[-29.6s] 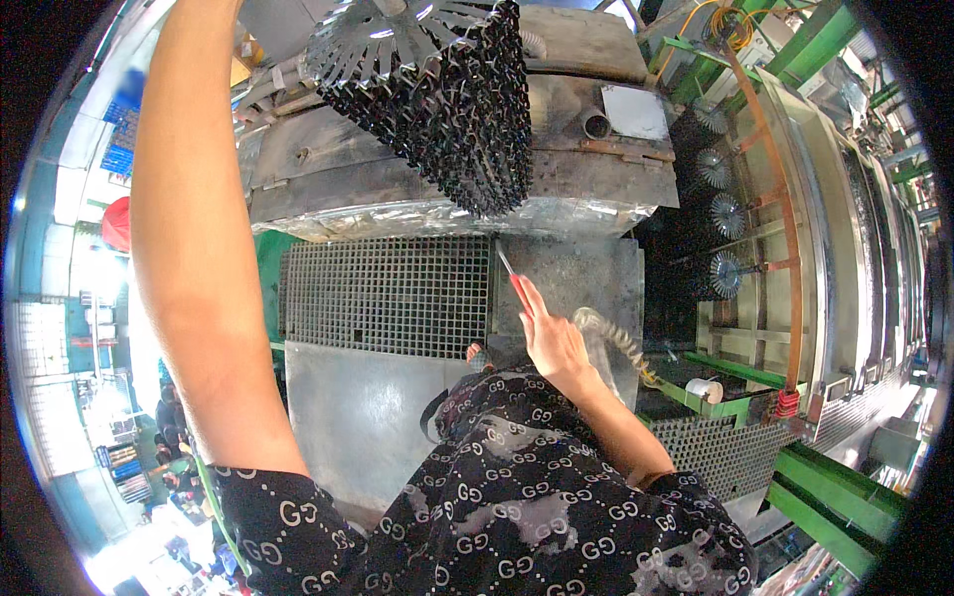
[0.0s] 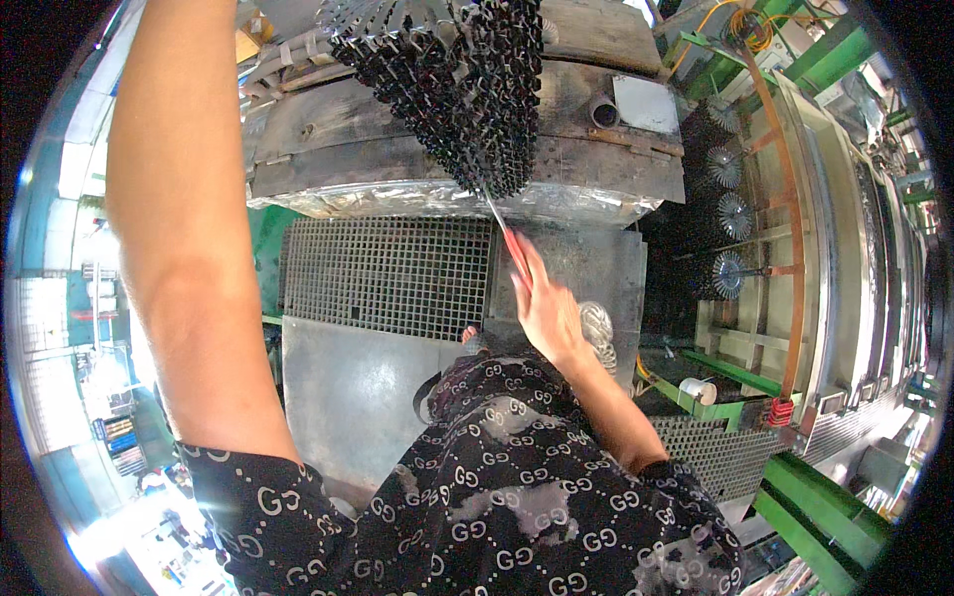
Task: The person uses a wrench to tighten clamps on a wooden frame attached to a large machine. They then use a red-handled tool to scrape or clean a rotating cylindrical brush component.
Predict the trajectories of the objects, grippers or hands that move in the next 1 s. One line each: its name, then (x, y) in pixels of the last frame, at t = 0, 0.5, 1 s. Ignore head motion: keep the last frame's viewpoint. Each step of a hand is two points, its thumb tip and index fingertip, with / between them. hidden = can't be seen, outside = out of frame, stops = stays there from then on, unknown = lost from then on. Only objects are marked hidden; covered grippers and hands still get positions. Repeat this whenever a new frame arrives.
red-handled tool with metal tip: (510, 240) (515, 260) (490, 196)
right hand: (516, 281)/(530, 236) (521, 292)/(532, 249) (497, 262)/(515, 207)

